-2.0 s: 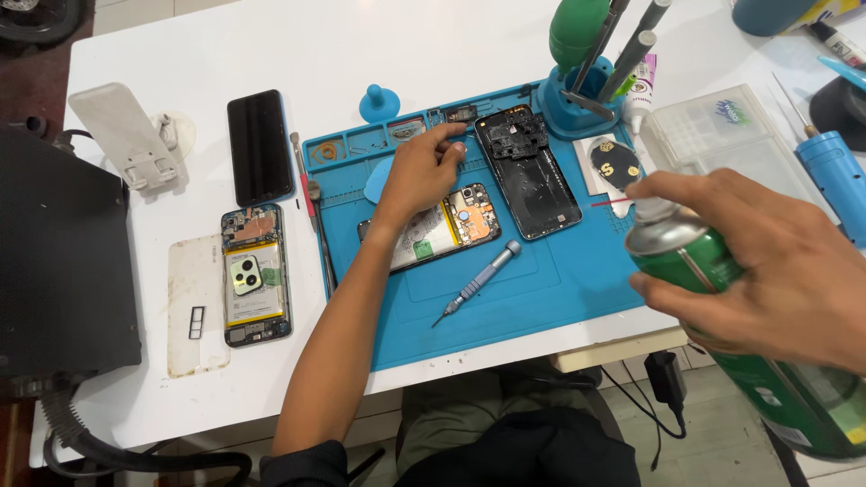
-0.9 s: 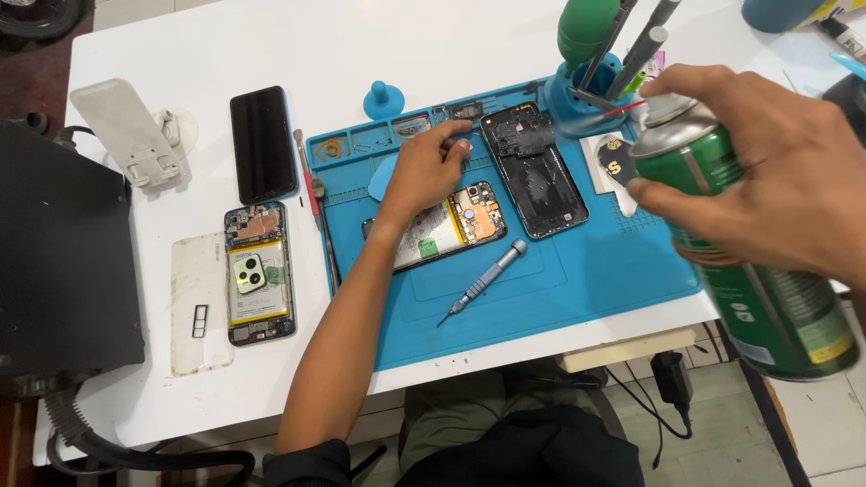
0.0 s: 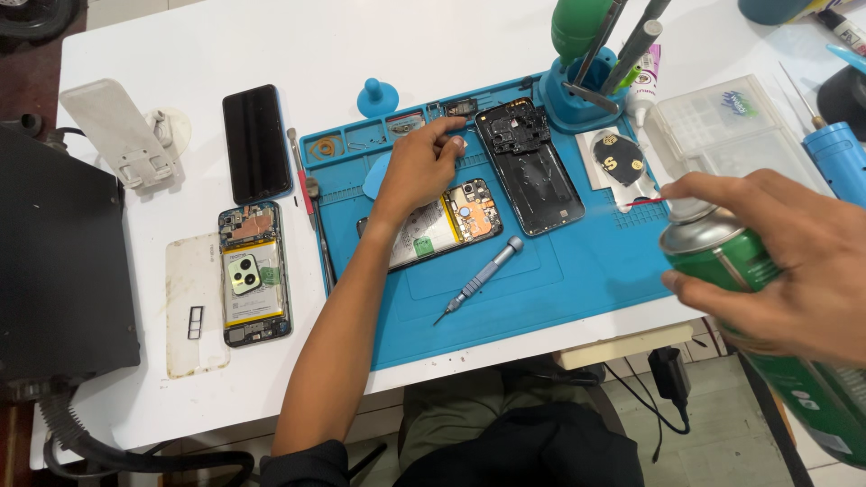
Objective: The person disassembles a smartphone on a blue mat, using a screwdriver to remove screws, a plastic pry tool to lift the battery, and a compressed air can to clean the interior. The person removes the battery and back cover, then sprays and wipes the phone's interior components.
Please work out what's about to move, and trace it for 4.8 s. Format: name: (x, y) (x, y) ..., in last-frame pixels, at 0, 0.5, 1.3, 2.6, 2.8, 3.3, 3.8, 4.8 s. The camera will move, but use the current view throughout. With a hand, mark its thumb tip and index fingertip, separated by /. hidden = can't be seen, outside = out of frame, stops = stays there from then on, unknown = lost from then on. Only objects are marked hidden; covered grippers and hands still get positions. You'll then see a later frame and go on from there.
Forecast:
green aerosol spray can: (782, 341) (818, 210) (559, 37) (438, 46) stops
blue-grey precision screwdriver: (480, 279) (480, 279) (480, 279) (480, 279) (480, 279) (478, 263) (414, 139) (429, 139)
left hand: (460, 143)/(463, 123) (462, 141)/(465, 121) (453, 134)/(456, 108) (385, 72)/(382, 46) (404, 90)/(404, 72) (463, 262)/(461, 239) (431, 148)/(428, 120) (450, 154)/(415, 93)
right hand: (679, 284)/(672, 198) (743, 167)/(771, 101) outside unknown

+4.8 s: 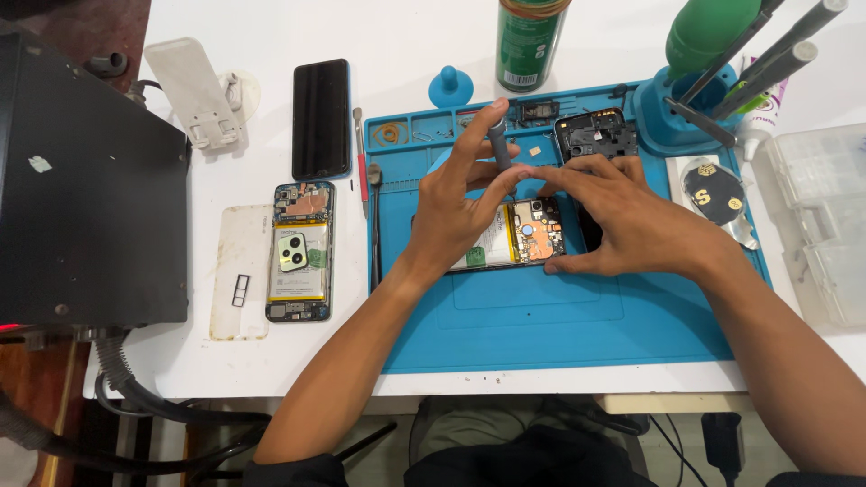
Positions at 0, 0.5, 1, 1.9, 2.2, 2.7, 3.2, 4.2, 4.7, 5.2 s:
blue-grey precision screwdriver: (501, 149) (492, 153) (465, 146) (501, 173) (499, 173) (507, 175) (543, 224) stops
opened smartphone with exposed battery: (495, 235) (496, 234) (492, 234) (498, 234) (498, 234) (498, 234) (499, 234) (499, 230) (495, 234) (495, 207)
thin metal spudger: (727, 53) (727, 53) (727, 53) (727, 53) (727, 53) (728, 73) (719, 80) (742, 53) (782, 100) (635, 136)
left hand: (525, 177)/(500, 106) (515, 168)/(471, 93) (480, 147)/(428, 88) (500, 188)/(505, 164) (503, 186)/(507, 162) (504, 191)/(507, 167) (503, 286)/(494, 206) (504, 284)/(494, 199) (505, 279)/(493, 198) (532, 234)/(490, 168)
right hand: (554, 279)/(523, 168) (556, 277)/(533, 179) (540, 277)/(532, 228) (625, 174)/(661, 198) (789, 89)/(788, 98) (748, 56)/(749, 44) (745, 45)/(737, 39) (722, 61)/(738, 51) (712, 110)/(739, 95) (612, 144)/(623, 129)

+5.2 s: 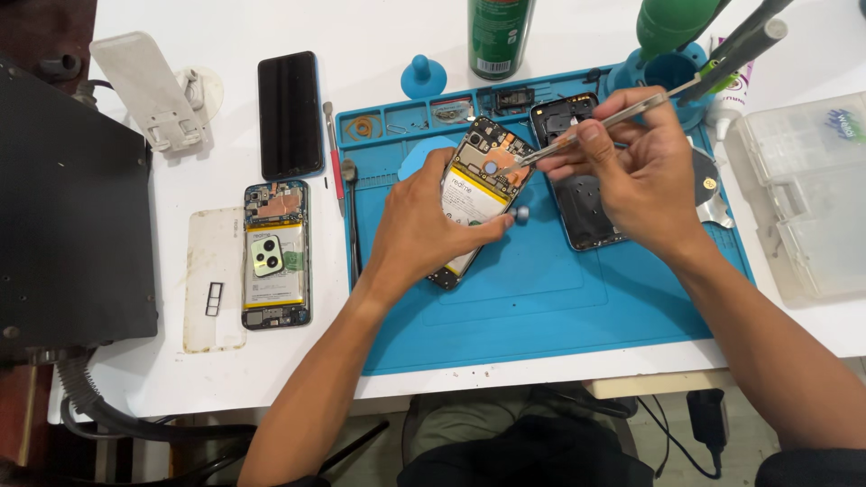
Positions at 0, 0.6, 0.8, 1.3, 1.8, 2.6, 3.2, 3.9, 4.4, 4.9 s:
opened smartphone with exposed battery: (472, 200) (473, 196) (475, 194) (477, 195) (479, 195) (489, 201) (490, 200) (489, 209) stops
thin metal spudger: (609, 122) (613, 126) (606, 129) (610, 130) (613, 127) (594, 138) (680, 119) (826, 37) (747, 26) (715, 37)
left hand: (511, 226)/(465, 160) (514, 210)/(459, 154) (514, 209)/(461, 154) (518, 211)/(463, 154) (520, 213)/(465, 154) (527, 226)/(476, 155) (529, 226)/(479, 156) (526, 233)/(476, 162) stops
right hand: (587, 130)/(597, 114) (590, 129)/(607, 115) (594, 125)/(611, 112) (591, 122)/(616, 111) (599, 119)/(627, 108) (578, 139)/(606, 128) (642, 120)/(670, 110) (852, 41)/(854, 17) (727, 34)/(751, 9) (694, 53)/(718, 51)

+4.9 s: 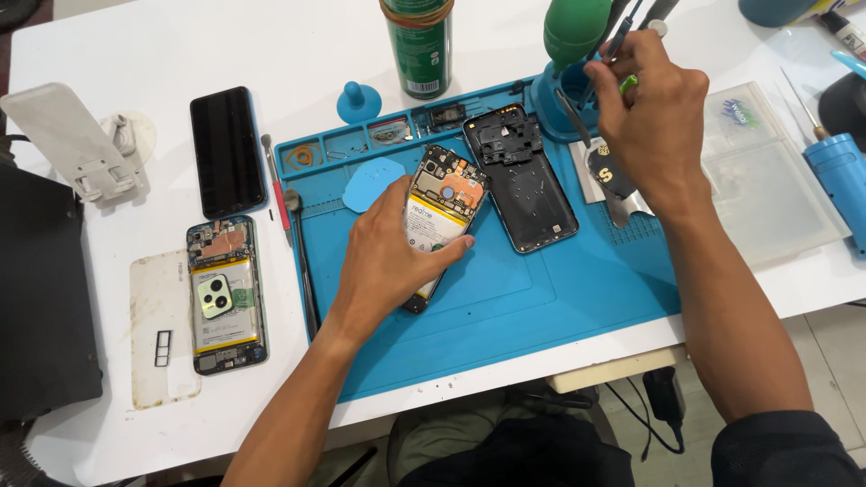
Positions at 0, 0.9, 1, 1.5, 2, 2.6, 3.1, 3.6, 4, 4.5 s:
blue-grey precision screwdriver: hidden (432, 237) (436, 234) (512, 161) (493, 154) (491, 153) (481, 200) (468, 242) (474, 263) (474, 263)
opened smartphone with exposed battery: (436, 225) (379, 212) (378, 212) (407, 224) (424, 228) (421, 230) (405, 217) (374, 189) (323, 183) (320, 179)
thin metal spudger: (609, 51) (602, 71) (602, 71) hidden hidden hidden hidden hidden hidden hidden
left hand: (469, 247)/(414, 180) (418, 234)/(366, 171) (417, 236)/(364, 171) (440, 254)/(397, 185) (460, 260)/(416, 184) (450, 221)/(419, 191) (385, 178)/(393, 187) (355, 169)/(364, 174) (319, 173)/(316, 156) (322, 172)/(301, 145)
right hand: (595, 66)/(614, 63) (460, 249)/(461, 223) (465, 244)/(466, 222) (542, 131)/(539, 135) (524, 135)/(529, 126) (530, 136)/(533, 126) (487, 165)/(497, 137) (446, 225)/(462, 206) (428, 219)/(439, 208) (381, 196)/(381, 155)

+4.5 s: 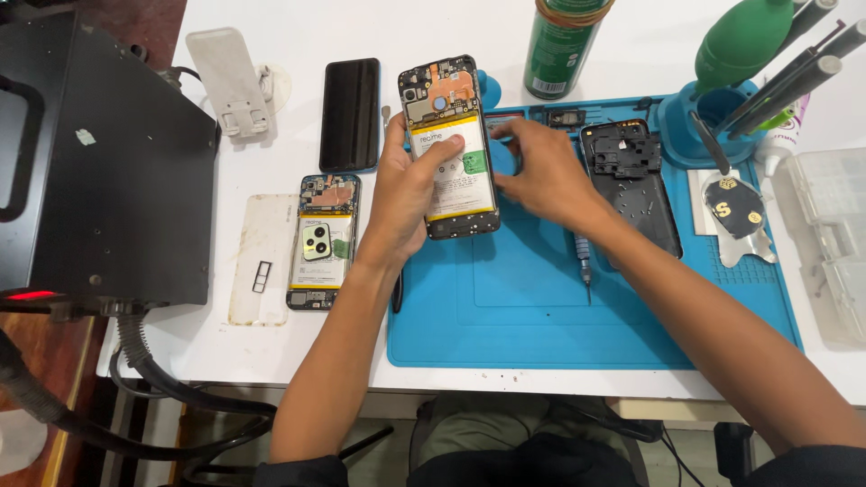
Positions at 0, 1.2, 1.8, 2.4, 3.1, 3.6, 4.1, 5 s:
opened smartphone with exposed battery: (449, 147) (506, 164) (513, 173) (509, 176) (513, 182) (513, 184) (515, 170) (508, 238)
flat blue plastic pry card: (502, 157) (588, 171) (593, 182) (595, 180) (596, 193) (599, 191) (620, 178) (597, 165)
left hand: (457, 140)/(439, 112) (522, 166)/(489, 129) (528, 179)/(493, 135) (527, 176)/(491, 133) (530, 186)/(499, 144) (531, 188)/(500, 147) (533, 173)/(497, 134) (521, 243)/(521, 183)
right hand: (491, 178)/(501, 139) (575, 186)/(592, 166) (574, 193)/(577, 185) (582, 190)/(581, 185) (577, 203)/(578, 203) (585, 199)/(584, 198) (599, 181)/(609, 177) (594, 169)/(610, 141)

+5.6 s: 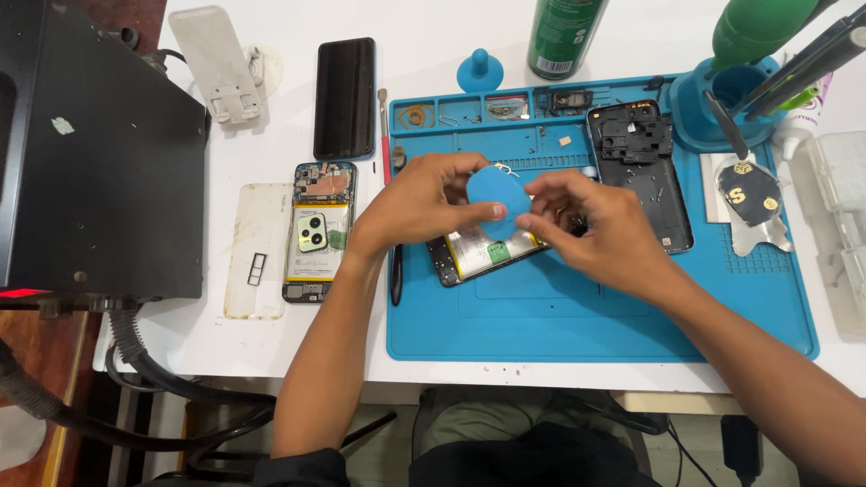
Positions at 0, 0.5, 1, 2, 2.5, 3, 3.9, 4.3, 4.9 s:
flat blue plastic pry card: (497, 200) (482, 213) (481, 217) (482, 219) (484, 219) (479, 193) (451, 159) stops
left hand: (502, 217)/(494, 200) (493, 231)/(489, 205) (490, 235)/(484, 212) (492, 236)/(484, 216) (491, 235)/(485, 214) (481, 200)/(478, 188) (468, 163)/(456, 102) (470, 289)/(467, 212) (470, 291)/(467, 211)
right hand: (527, 224)/(529, 192) (514, 226)/(516, 204) (514, 229)/(514, 208) (515, 232)/(515, 207) (514, 235)/(514, 211) (521, 231)/(516, 203) (509, 261)/(512, 246) (508, 258)/(503, 240) (506, 263)/(504, 248)

